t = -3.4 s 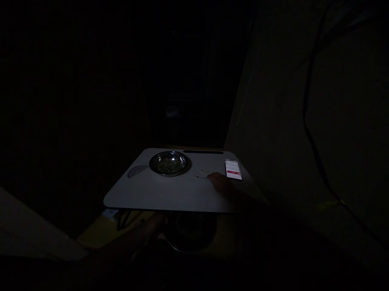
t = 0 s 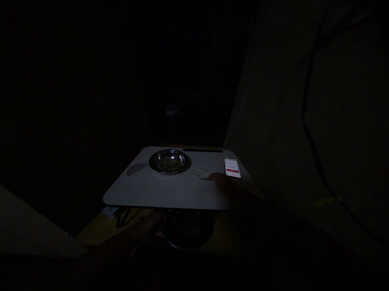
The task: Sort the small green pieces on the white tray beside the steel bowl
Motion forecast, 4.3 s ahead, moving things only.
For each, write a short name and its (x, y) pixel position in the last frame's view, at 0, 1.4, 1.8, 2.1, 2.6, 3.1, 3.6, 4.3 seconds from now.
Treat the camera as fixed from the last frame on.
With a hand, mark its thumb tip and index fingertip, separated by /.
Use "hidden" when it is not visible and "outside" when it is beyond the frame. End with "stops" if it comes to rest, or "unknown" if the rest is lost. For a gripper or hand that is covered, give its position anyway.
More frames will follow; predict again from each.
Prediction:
clear semicircular plastic scraper: (207, 178) (202, 187) (195, 185) (192, 184) (199, 187) (208, 181) (207, 173) (204, 174)
right hand: (217, 181)/(209, 178) (211, 188)/(203, 185) (204, 186)/(197, 184) (201, 185)/(194, 182) (208, 188)/(200, 187) (217, 182)/(212, 181) (217, 177)/(211, 175) (216, 177)/(209, 175)

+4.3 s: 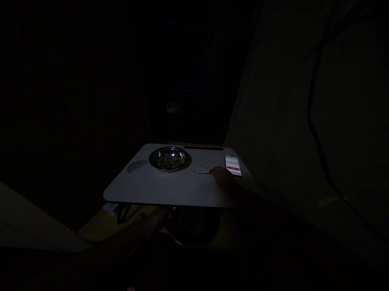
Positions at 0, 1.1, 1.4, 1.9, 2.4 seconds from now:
clear semicircular plastic scraper: (205, 171) (204, 173) (204, 175) (205, 182) (212, 178)
right hand: (216, 175)/(210, 173) (214, 177)/(208, 175) (215, 178)/(208, 177) (217, 186)/(211, 184) (220, 183)/(214, 176)

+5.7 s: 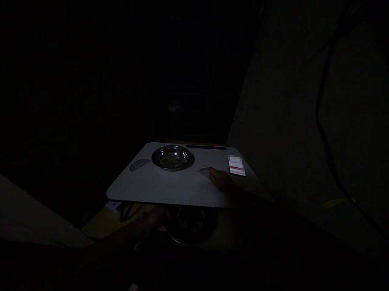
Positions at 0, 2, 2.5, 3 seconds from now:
clear semicircular plastic scraper: (205, 172) (204, 173) (202, 178) (194, 187)
right hand: (210, 174)/(207, 168) (210, 176)/(206, 170) (208, 180)/(203, 173) (201, 189)/(195, 182)

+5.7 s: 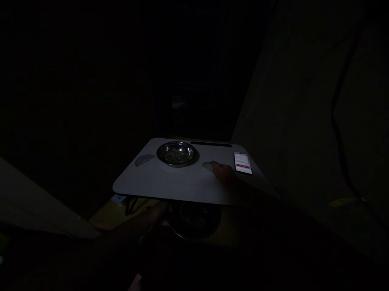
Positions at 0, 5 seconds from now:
clear semicircular plastic scraper: (208, 166) (187, 198)
right hand: (214, 168)/(211, 164) (195, 201)/(188, 193)

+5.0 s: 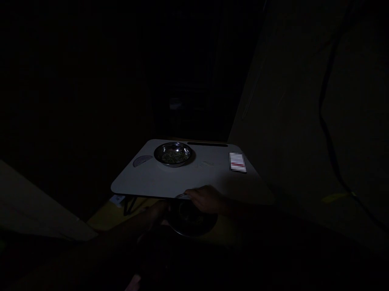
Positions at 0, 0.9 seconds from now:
clear semicircular plastic scraper: (184, 196) (213, 167)
right hand: (191, 199)/(185, 192) (219, 170)/(215, 165)

